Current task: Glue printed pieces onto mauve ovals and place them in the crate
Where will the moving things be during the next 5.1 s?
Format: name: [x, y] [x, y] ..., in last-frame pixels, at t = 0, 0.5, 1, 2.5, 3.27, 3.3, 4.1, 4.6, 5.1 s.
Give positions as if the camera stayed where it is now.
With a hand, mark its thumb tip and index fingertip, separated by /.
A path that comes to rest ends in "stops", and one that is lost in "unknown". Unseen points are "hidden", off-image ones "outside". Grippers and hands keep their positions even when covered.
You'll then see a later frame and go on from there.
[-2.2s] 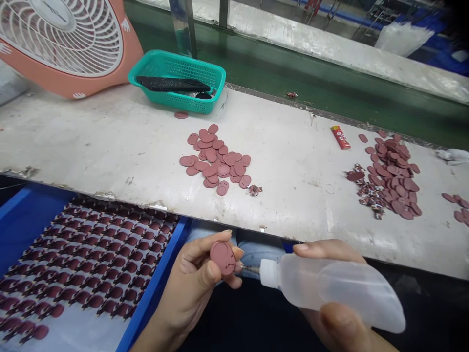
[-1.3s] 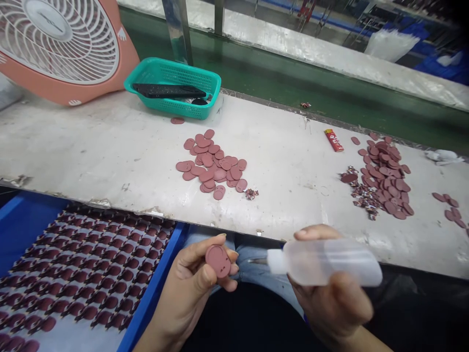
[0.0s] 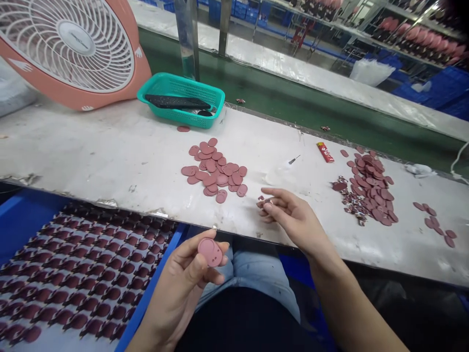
mauve oval: [210, 252] [222, 266] [222, 264] [218, 266] [215, 286] [214, 286] [213, 290] [212, 288] [208, 274]
small printed piece: [264, 204] [239, 249] [230, 260] [221, 267] [206, 303] [205, 304] [205, 314] [200, 312] [195, 287]
left hand: [212, 250]/[211, 234] [220, 261]/[229, 248] [217, 257]/[229, 247] [215, 262]/[223, 250] [216, 294]/[223, 261] [216, 294]/[222, 260] [218, 298]/[224, 269] [215, 292]/[222, 265] [201, 267]/[222, 254]
right hand: [264, 203]/[260, 195] [238, 262]/[231, 252] [234, 268]/[228, 262] [232, 272]/[224, 268] [237, 321]/[219, 289] [237, 327]/[218, 287] [236, 303]/[223, 297] [230, 301]/[217, 297] [224, 294]/[212, 267]

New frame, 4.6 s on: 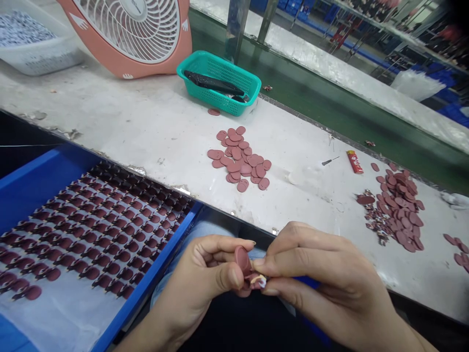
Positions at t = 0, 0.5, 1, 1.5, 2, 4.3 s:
mauve oval: [243, 265] [233, 253] [231, 238] [200, 223] outside hidden
small printed piece: [256, 281] [241, 257] [234, 242] [184, 235] outside hidden
small printed piece: [267, 89] [267, 89] [267, 89] [267, 89] [267, 89] [344, 127]
left hand: [251, 268]/[251, 246] [230, 244]/[245, 238] [211, 227]/[229, 217] [197, 233]/[195, 234] [30, 288]/[22, 289] [237, 213]/[252, 212]
right hand: [262, 281]/[252, 274] [253, 274]/[246, 245] [242, 247]/[235, 241] [207, 242]/[198, 237] [233, 250]/[227, 249] [338, 131]/[341, 129]

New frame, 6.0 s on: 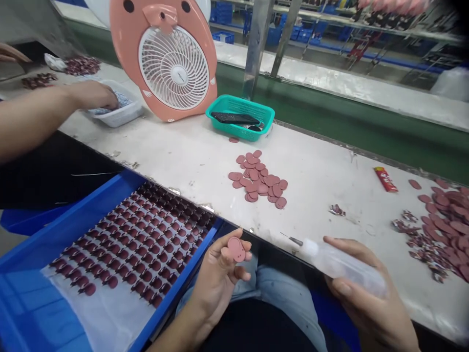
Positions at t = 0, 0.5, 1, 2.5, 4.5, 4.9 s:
translucent glue bottle: [343, 267] [363, 302] hidden [344, 298] [311, 206] [311, 206]
mauve oval: [236, 249] [245, 256] [251, 260] [251, 261] hidden [264, 278]
small printed piece: hidden hidden [292, 126] [292, 126] [381, 173] [287, 275]
left hand: [229, 250]/[238, 232] [238, 256]/[246, 242] [250, 264]/[254, 247] [247, 267]/[252, 249] unknown
right hand: [330, 273]/[326, 243] [391, 307]/[342, 255] unknown

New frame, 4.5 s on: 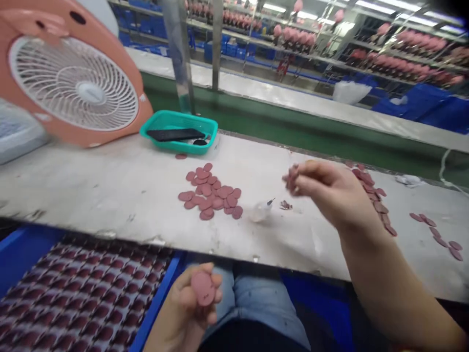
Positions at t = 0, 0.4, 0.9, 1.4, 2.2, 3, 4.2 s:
mauve oval: hidden [210, 329] [211, 323] [210, 321] [211, 330] [200, 328] [187, 328]
small printed piece: [291, 181] [224, 326] [216, 321] [214, 318] [210, 346] [196, 341] [185, 342]
right hand: [286, 177]/[285, 174] [232, 326]/[225, 314] [226, 321]/[223, 311] [225, 317]/[224, 320] [227, 341]/[218, 341] [219, 335]/[209, 326] [206, 330]/[201, 325]

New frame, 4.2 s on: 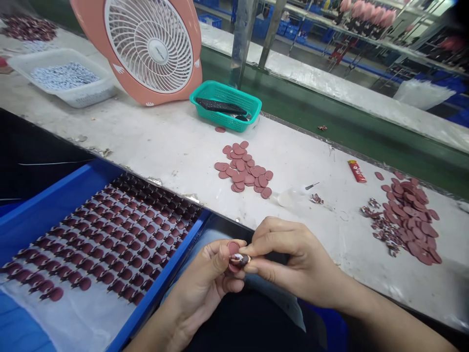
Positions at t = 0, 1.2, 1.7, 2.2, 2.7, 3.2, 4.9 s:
translucent glue bottle: [293, 197] [293, 197] [293, 197] [293, 197] [291, 193] [284, 212] [309, 277]
mauve oval: [234, 255] [4, 316] [46, 311] [51, 307] [57, 302] [63, 298] [63, 298]
small printed piece: [240, 259] outside [34, 305] [40, 301] [46, 296] [53, 292] [53, 292]
mauve oval: hidden hidden hidden hidden [235, 174] [251, 227] [228, 247]
left hand: [236, 250]/[243, 249] [61, 284]/[60, 285] [66, 304]/[56, 306] unknown
right hand: [245, 265]/[240, 260] [232, 266]/[226, 269] [238, 256]/[231, 261] [298, 224]/[320, 208] [286, 199]/[290, 193] [252, 224]/[265, 214] [313, 297]/[286, 251]

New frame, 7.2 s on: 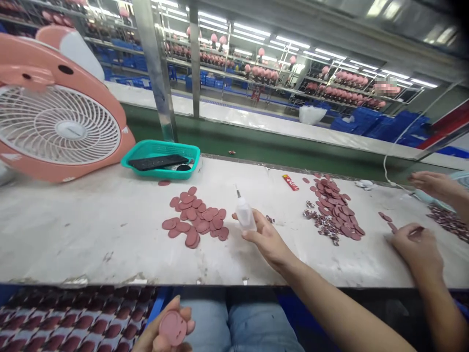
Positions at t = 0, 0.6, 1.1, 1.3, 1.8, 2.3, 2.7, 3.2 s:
translucent glue bottle: [245, 215] [246, 228] stops
mauve oval: hidden hidden [163, 324] outside outside outside outside outside
small printed piece: [232, 153] [232, 153] [226, 192] [223, 218] outside outside outside outside
right hand: [242, 231]/[239, 213] [249, 161]/[250, 159] unknown

